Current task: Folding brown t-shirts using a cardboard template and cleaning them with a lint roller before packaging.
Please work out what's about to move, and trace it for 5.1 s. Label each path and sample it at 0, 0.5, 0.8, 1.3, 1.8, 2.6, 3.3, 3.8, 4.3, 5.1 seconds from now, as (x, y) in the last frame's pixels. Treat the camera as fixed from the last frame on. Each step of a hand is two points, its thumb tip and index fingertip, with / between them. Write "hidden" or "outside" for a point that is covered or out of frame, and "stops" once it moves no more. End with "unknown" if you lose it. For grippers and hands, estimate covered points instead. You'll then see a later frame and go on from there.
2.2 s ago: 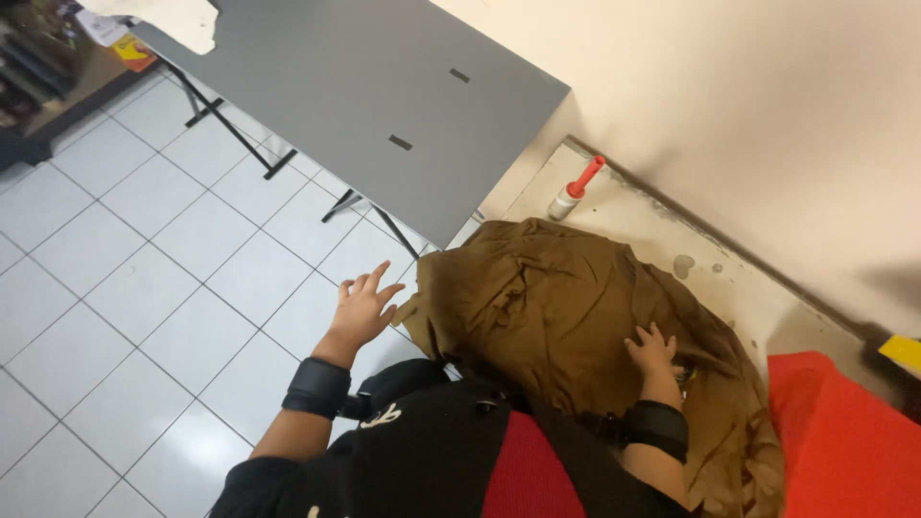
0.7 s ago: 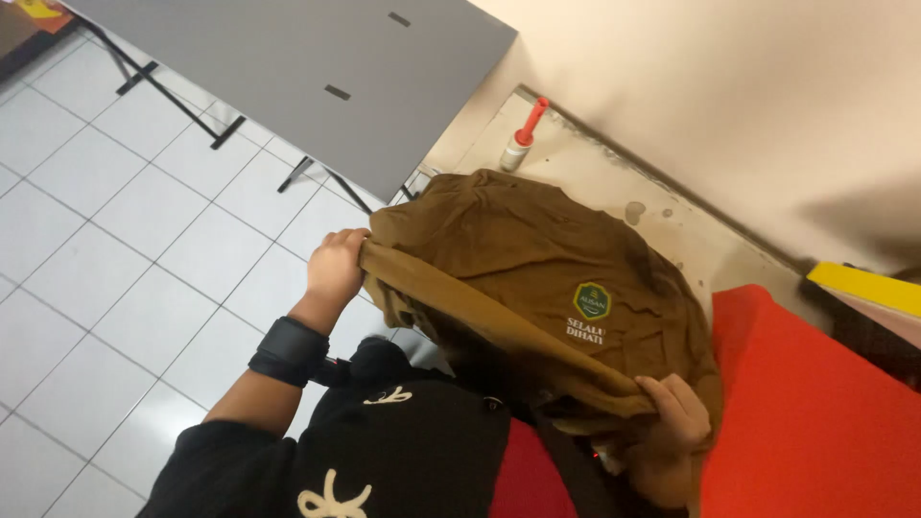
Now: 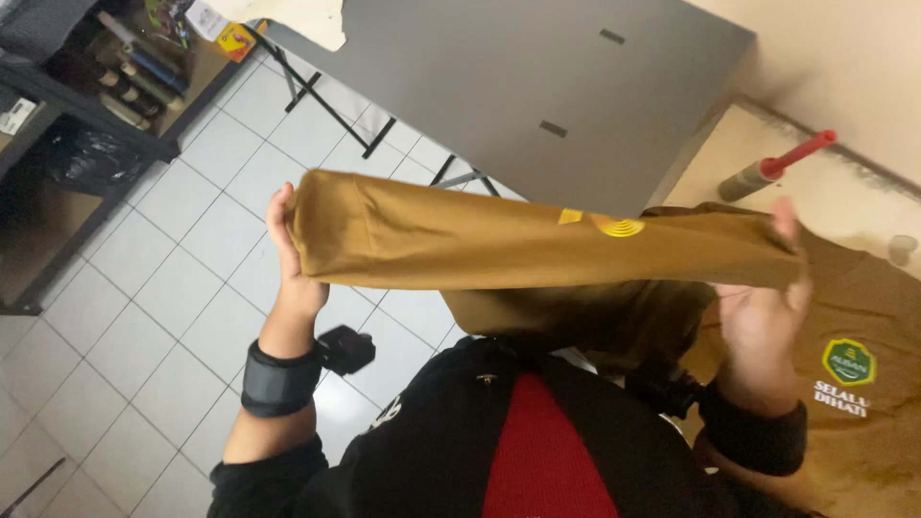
brown long-sleeved t-shirt with yellow 26 print: (547, 259) (518, 32) outside (571, 70) (572, 82) stops
lint roller with red handle: (767, 170) (767, 170) (767, 170) (767, 170) (683, 172) (549, 175) (552, 174) (621, 203) (632, 202) (650, 219)
left hand: (327, 233)/(287, 186) outside outside outside (442, 73)/(471, 44) (410, 106)/(435, 53) stops
right hand: (770, 253)/(779, 215) (765, 136)/(836, 57) outside (780, 12)/outside unknown

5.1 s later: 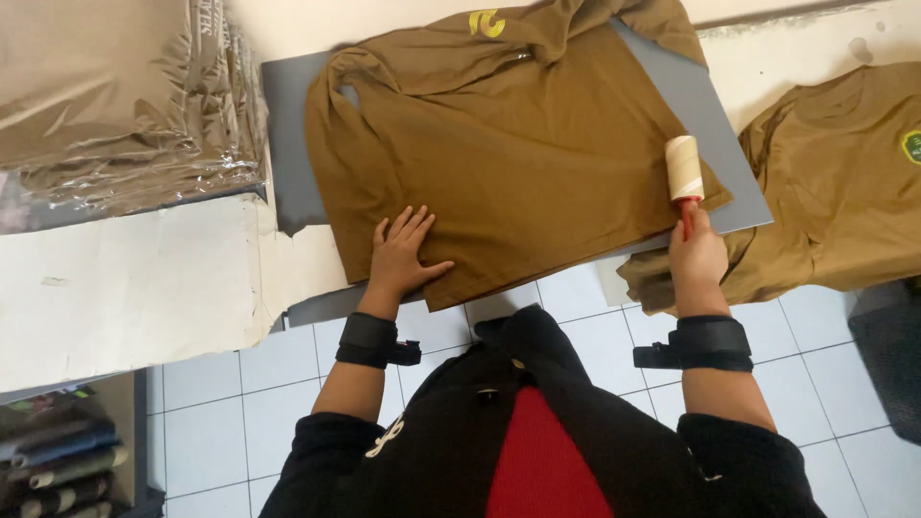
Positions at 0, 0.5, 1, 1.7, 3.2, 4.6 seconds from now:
lint roller with red handle: (686, 183) (575, 212) (626, 195) (595, 200) (639, 157) (648, 180)
left hand: (450, 265)/(430, 215) (451, 265)/(432, 215) (452, 266)/(432, 215) (453, 267)/(433, 215) (459, 265)/(448, 215) (456, 269)/(450, 208)
right hand: (674, 224)/(685, 209) (595, 251)/(594, 233) (628, 237)/(634, 218) (606, 237)/(610, 219) (643, 194)/(663, 191) (656, 222)/(659, 198)

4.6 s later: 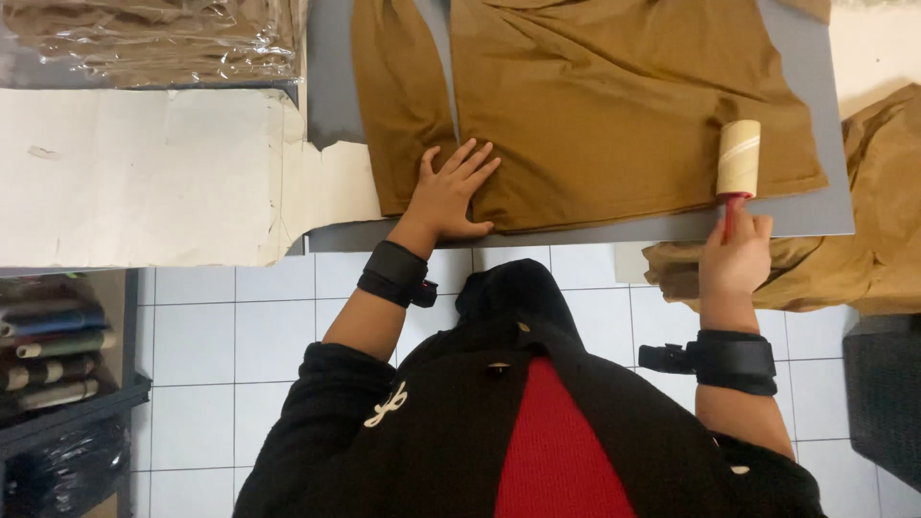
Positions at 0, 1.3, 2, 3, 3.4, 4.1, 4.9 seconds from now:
brown long-sleeved t-shirt with yellow 26 print: (590, 86) (590, 86) (590, 86) (590, 86) (590, 86) (609, 66) (662, 69)
lint roller with red handle: (737, 176) (583, 196) (538, 216) (645, 180) (554, 205) (678, 161) (770, 154)
left hand: (488, 229)/(497, 160) (490, 227)/(496, 164) (486, 228)/(489, 160) (490, 225)/(485, 162) (482, 223)/(486, 176) (494, 242)/(486, 221) (563, 206)/(560, 177)
right hand: (717, 224)/(730, 197) (604, 243)/(605, 220) (574, 252)/(564, 231) (640, 234)/(650, 206) (590, 241)/(584, 221) (700, 217)/(698, 187) (771, 200)/(781, 191)

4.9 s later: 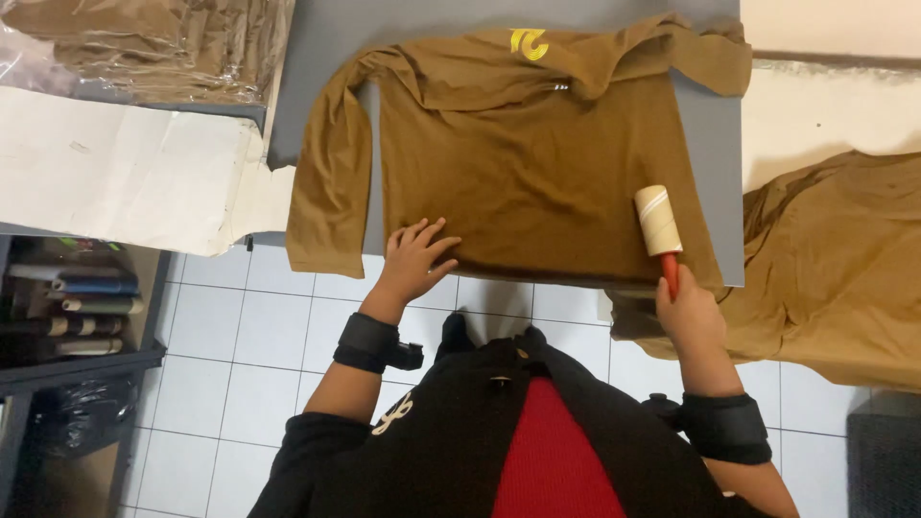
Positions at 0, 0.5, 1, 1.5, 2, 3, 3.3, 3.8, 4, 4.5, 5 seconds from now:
brown long-sleeved t-shirt with yellow 26 print: (525, 155) (527, 161) (527, 161) (527, 161) (527, 161) (527, 161) (527, 161) (527, 161) (596, 162) (573, 169) (573, 169)
lint roller with red handle: (662, 235) (673, 206) (590, 214) (536, 242) (601, 199) (546, 201) (715, 216) (754, 213) (769, 254) (585, 230) (633, 174)
left hand: (454, 264)/(456, 237) (442, 235)/(421, 195) (436, 237)/(416, 196) (431, 244)/(420, 205) (432, 258)/(410, 200) (425, 261)/(403, 198) (425, 260)/(404, 196) (446, 258)/(425, 190) (449, 273)/(438, 211) (455, 232)/(443, 175) (453, 248)/(432, 176)
right hand: (658, 279)/(672, 271) (670, 256)/(686, 234) (611, 258)/(616, 230) (572, 269)/(572, 241) (607, 247)/(625, 217) (551, 251)/(571, 226) (683, 257)/(716, 250) (732, 261)/(761, 253) (744, 298)/(771, 289) (615, 273)/(615, 249) (621, 223)/(623, 200)

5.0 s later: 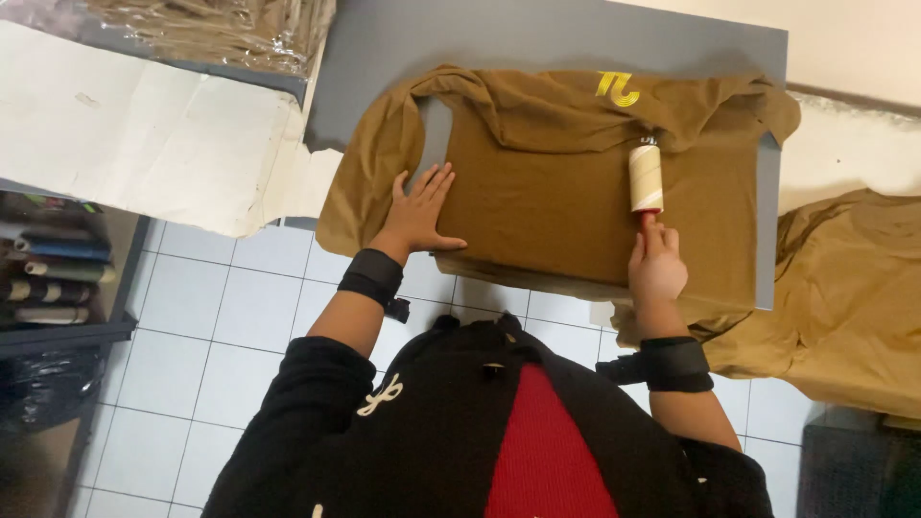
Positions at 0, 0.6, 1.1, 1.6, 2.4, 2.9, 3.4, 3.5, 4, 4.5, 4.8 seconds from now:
brown long-sleeved t-shirt with yellow 26 print: (590, 180) (590, 180) (590, 180) (590, 180) (587, 174) (599, 174) (587, 203) (571, 202) stops
lint roller with red handle: (648, 191) (649, 177) (627, 227) (749, 247) (742, 102) (781, 56) (745, 215) (699, 221) (705, 258) (620, 261) (661, 247)
left hand: (463, 247)/(448, 173) (463, 249)/(448, 172) (464, 249)/(451, 169) (460, 245)/(452, 169) (523, 127)/(524, 123) (531, 100)/(542, 95) (522, 209)/(530, 175) (512, 212)/(519, 161) (477, 242)/(473, 176) stops
right hand: (630, 237)/(635, 216) (635, 222)/(642, 210) (628, 270)/(635, 259) (717, 286)/(736, 274) (728, 153)/(732, 150) (753, 112)/(750, 113) (729, 261)/(751, 247) (698, 269)/(721, 246) (683, 303)/(700, 284) (622, 311)/(630, 286) (645, 297)/(663, 273)

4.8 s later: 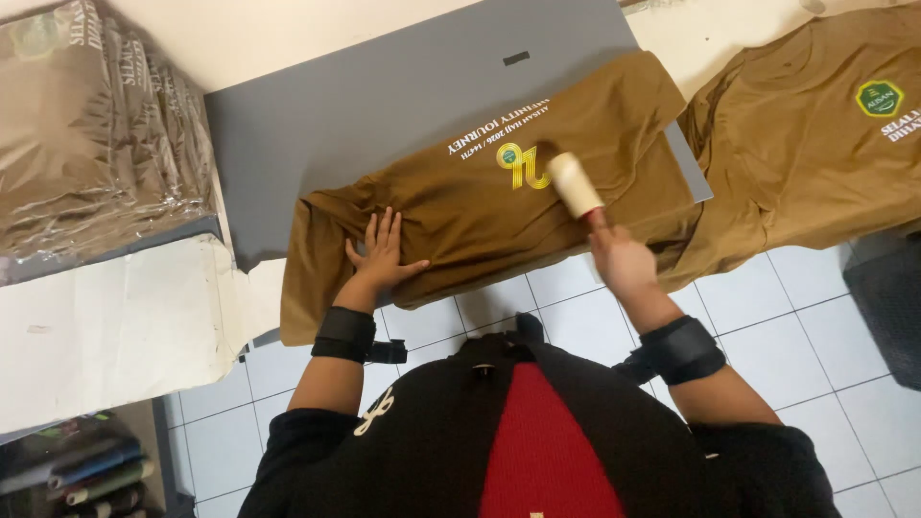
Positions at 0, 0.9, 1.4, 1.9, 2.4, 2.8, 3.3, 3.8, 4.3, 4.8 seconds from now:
lint roller with red handle: (580, 196) (472, 190) (472, 173) (630, 138) (680, 139) (614, 227) (737, 110) (705, 60) (712, 15) (712, 15)
left hand: (428, 269)/(396, 215) (428, 273)/(394, 218) (429, 273)/(396, 218) (428, 273)/(396, 218) (428, 271)/(396, 214) (432, 266)/(401, 211) (438, 244)/(410, 195) (441, 243)/(410, 195) (449, 250)/(415, 199) (450, 253)/(415, 193)
right hand: (591, 243)/(594, 215) (518, 217)/(497, 190) (511, 205)/(495, 177) (620, 191)/(638, 154) (675, 188)/(687, 158) (659, 248)/(647, 220) (750, 137)/(759, 115) (743, 41)/(742, 27) (697, 91)/(673, 58) (692, 122)/(669, 97)

